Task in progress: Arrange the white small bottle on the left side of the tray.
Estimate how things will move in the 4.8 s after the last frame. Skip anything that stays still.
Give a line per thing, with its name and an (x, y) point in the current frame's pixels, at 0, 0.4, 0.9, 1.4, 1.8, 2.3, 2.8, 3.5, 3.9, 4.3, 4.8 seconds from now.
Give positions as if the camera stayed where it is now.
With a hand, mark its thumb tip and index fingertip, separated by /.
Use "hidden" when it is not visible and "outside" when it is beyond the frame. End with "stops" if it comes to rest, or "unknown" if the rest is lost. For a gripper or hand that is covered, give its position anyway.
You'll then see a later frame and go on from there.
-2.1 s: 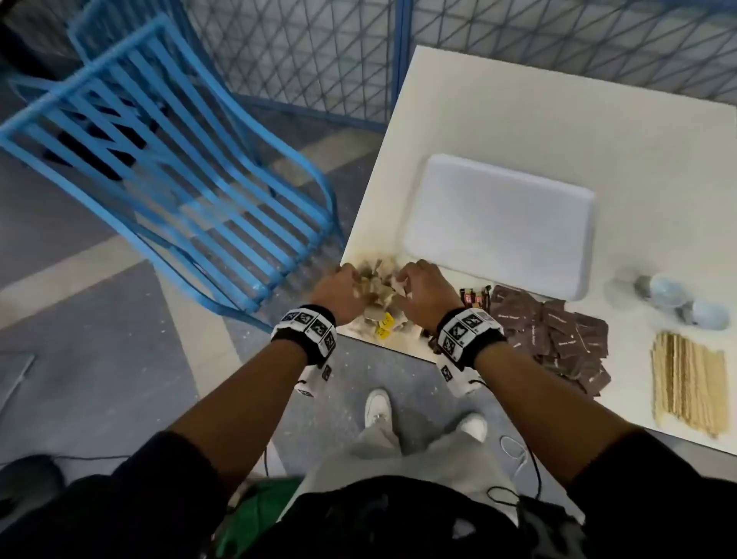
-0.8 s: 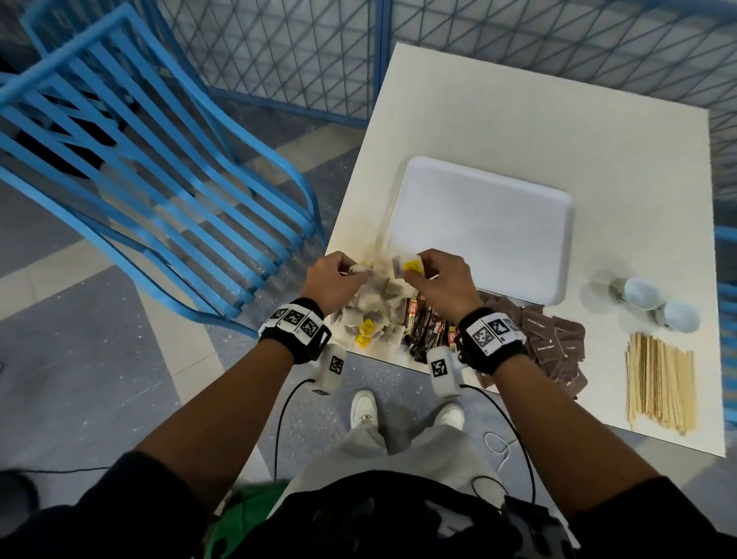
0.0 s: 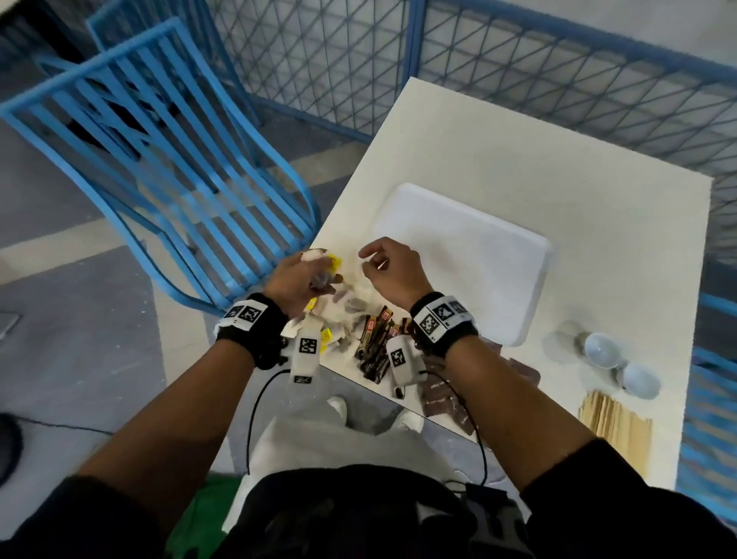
bunch of white tea bags: (321, 269) (298, 263) (325, 243) (368, 237) (361, 234) (364, 226) (366, 227) (363, 225) (364, 227) (364, 232) (365, 236)
left hand: (329, 262)/(331, 260) (301, 262)/(301, 265) (330, 243)/(342, 238) (379, 230)/(386, 235) (376, 224)/(381, 225) (383, 208)/(382, 217) (383, 203)/(381, 212) (377, 203)/(376, 214) (381, 205)/(381, 214) (381, 211)/(383, 217) (378, 196)/(388, 218)
right hand: (365, 266)/(363, 258) (335, 289)/(335, 266) (355, 251)/(355, 254) (382, 222)/(381, 225) (387, 219)/(389, 218) (396, 203)/(397, 201) (396, 219)/(395, 220) (382, 221)/(379, 227) (404, 207)/(400, 192) (387, 208)/(380, 201) (400, 203)/(396, 202)

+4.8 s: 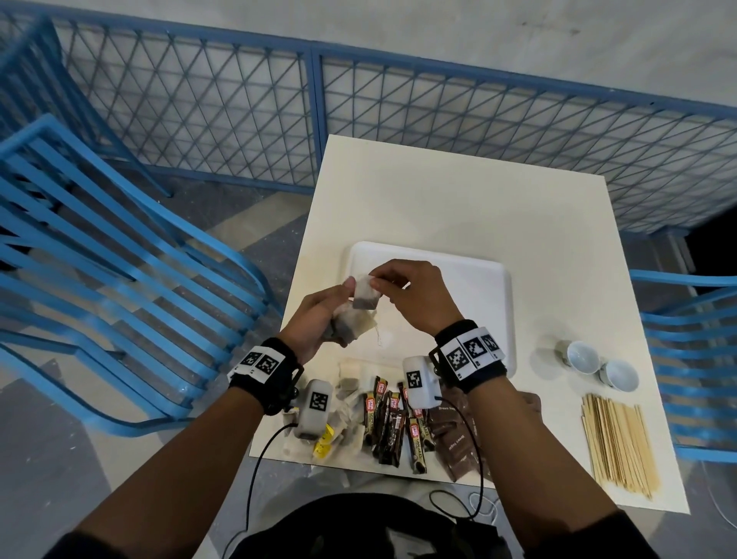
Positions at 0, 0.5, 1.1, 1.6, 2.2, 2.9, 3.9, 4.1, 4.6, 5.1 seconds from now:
bunch of white tea bags: (349, 324) (349, 322) (352, 314) (341, 309) (346, 312) (332, 309) (330, 296) (332, 301) (339, 306) (345, 297)
white tea bag with yellow tag: (366, 293) (368, 291) (375, 280) (378, 292) (370, 284) (359, 288) (351, 273) (355, 279) (359, 283) (363, 274)
left hand: (352, 281)/(367, 298) (363, 298)/(363, 296) (379, 290)/(368, 290) (357, 288)/(353, 280) (365, 284)/(363, 292) (352, 288)/(355, 294) (349, 272)/(341, 278) (350, 278)/(346, 282) (354, 283)/(351, 283) (359, 274)/(355, 275)
right hand: (376, 283)/(372, 283) (377, 281)/(374, 281) (383, 271)/(381, 273) (385, 280)/(382, 281) (385, 278)/(372, 266) (365, 305)/(362, 300) (388, 304)/(365, 301) (388, 293)/(381, 274) (377, 279)/(378, 274) (375, 278)/(375, 274)

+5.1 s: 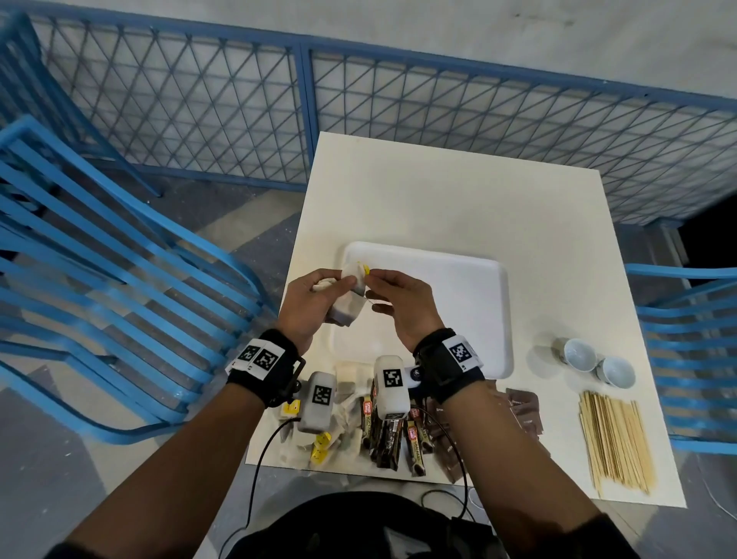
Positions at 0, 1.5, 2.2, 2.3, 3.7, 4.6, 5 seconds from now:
bunch of white tea bags: (339, 302) (311, 280) (308, 287) (308, 288) (330, 296) (331, 294) (327, 287)
white tea bag with yellow tag: (357, 278) (353, 245) stops
white tea bag with yellow tag: hidden (333, 300) (330, 303) (331, 302) (349, 301) (357, 292) (350, 281)
left hand: (352, 278)/(348, 279) (326, 265)/(323, 277) (321, 273)/(319, 279) (320, 273)/(318, 279) (351, 286)/(348, 288) (354, 288)/(347, 287) (347, 275)/(340, 275)
right hand: (369, 281)/(370, 277) (363, 244)/(365, 245) (363, 248)/(363, 251) (365, 249)/(370, 251) (350, 281)/(351, 284) (360, 292)/(355, 296) (354, 279)/(355, 281)

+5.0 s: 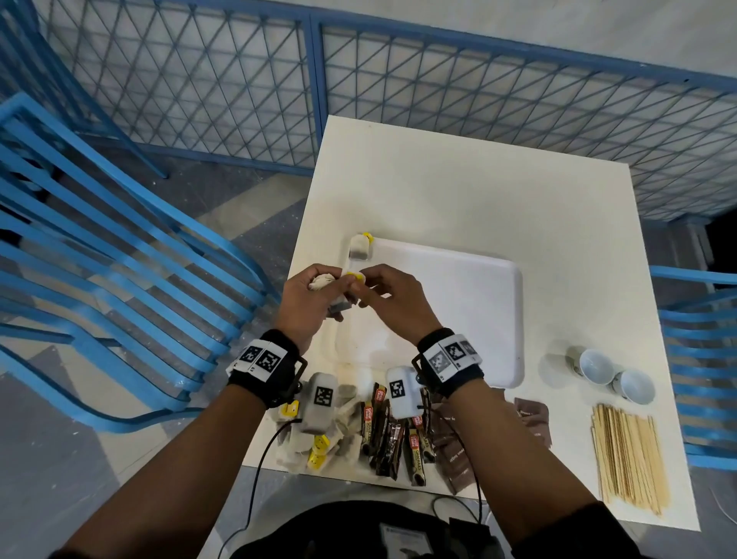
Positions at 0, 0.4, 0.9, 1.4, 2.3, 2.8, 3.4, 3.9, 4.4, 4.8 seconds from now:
bunch of white tea bags: (328, 289) (326, 292) (316, 293) (308, 297) (312, 297) (307, 297) (308, 297) (313, 299) stops
white tea bag with yellow tag: (354, 284) (353, 281) (363, 259) stops
white tea bag with yellow tag: hidden hidden hidden hidden (341, 296) (342, 294) (343, 291) (348, 305) (347, 315) (347, 313)
left hand: (350, 277)/(343, 277) (345, 281)/(343, 279) (330, 288)/(330, 288) (318, 297)/(321, 290) (336, 294)/(334, 296) (328, 289)/(336, 295) (337, 289)/(333, 289) (342, 302)/(333, 290) (343, 308)/(329, 291) (343, 310)/(332, 300)
right hand: (357, 282)/(359, 284) (358, 278)/(360, 280) (368, 258)/(369, 260) (362, 257)/(369, 255) (354, 282)/(352, 288) (332, 295)/(339, 289) (347, 287)/(348, 286) (353, 286)/(350, 287) (350, 297)/(349, 299) (348, 295)/(348, 302)

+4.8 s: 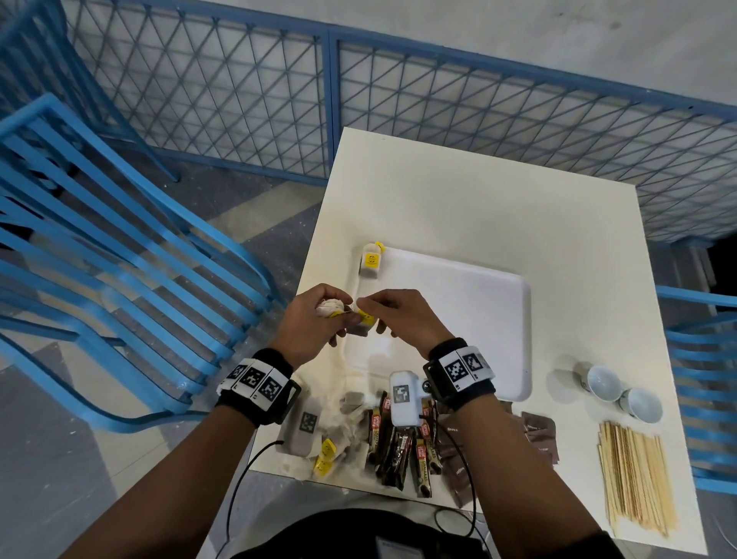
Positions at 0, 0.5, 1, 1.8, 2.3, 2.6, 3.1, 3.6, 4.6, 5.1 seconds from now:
bunch of white tea bags: (329, 308) (332, 310) (327, 300) (315, 306) (316, 307) (316, 306) (312, 307) (315, 305) (322, 293) (316, 299)
white tea bag with yellow tag: (360, 319) (363, 306) (358, 290) (367, 271) stops
left hand: (357, 317)/(346, 306) (356, 308)/(353, 314) (349, 296)/(348, 298) (327, 308)/(333, 306) (325, 310)/(330, 302) (327, 309)/(332, 304) (324, 310)/(328, 305) (326, 307)/(331, 302) (355, 295)/(346, 299) (341, 297)/(340, 298)
right hand: (363, 302)/(363, 309) (368, 293)/(366, 304) (359, 296)/(361, 298) (371, 274)/(369, 283) (376, 279)/(376, 279) (376, 276)/(382, 275) (378, 276)/(379, 276) (381, 276)/(375, 277) (356, 284)/(357, 287) (369, 286)/(367, 287)

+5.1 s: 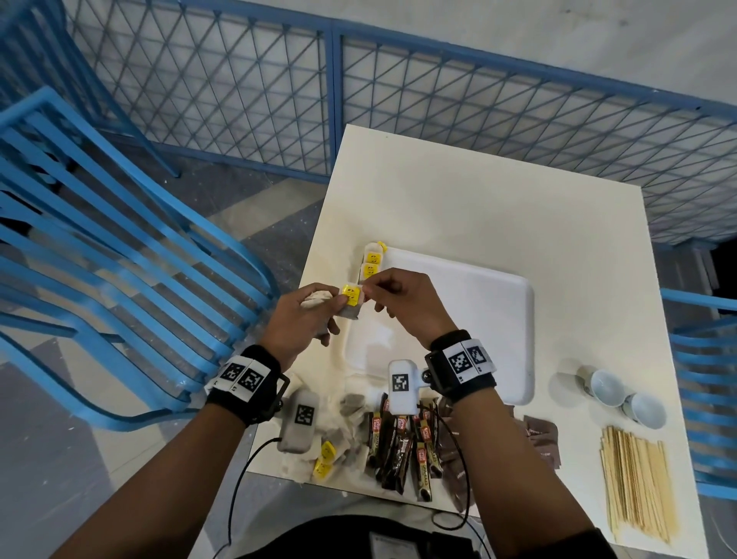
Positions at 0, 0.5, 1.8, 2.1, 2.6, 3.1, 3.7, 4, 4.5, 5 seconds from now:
bunch of white tea bags: (317, 300) (317, 301) (320, 298) (322, 298) (316, 308) (318, 309) (330, 311) (335, 318) (338, 313) (339, 304)
white tea bag with yellow tag: (350, 300) (352, 302) (352, 294) (359, 292) (366, 283) stops
left hand: (342, 298)/(341, 300) (344, 300)/(342, 301) (347, 295)/(341, 294) (349, 295)/(343, 296) (325, 307)/(324, 304) (329, 306)/(329, 306) (332, 299)/(354, 302) (334, 308)/(353, 313) (342, 309)/(346, 311) (344, 307)/(346, 311)
right hand: (371, 288)/(369, 289) (369, 295)/(368, 298) (361, 283)/(361, 287) (359, 299)/(363, 300) (365, 288)/(370, 290) (374, 290)/(382, 285) (335, 297)/(343, 288) (338, 300)/(345, 297) (355, 293)/(355, 295) (354, 296)/(358, 304)

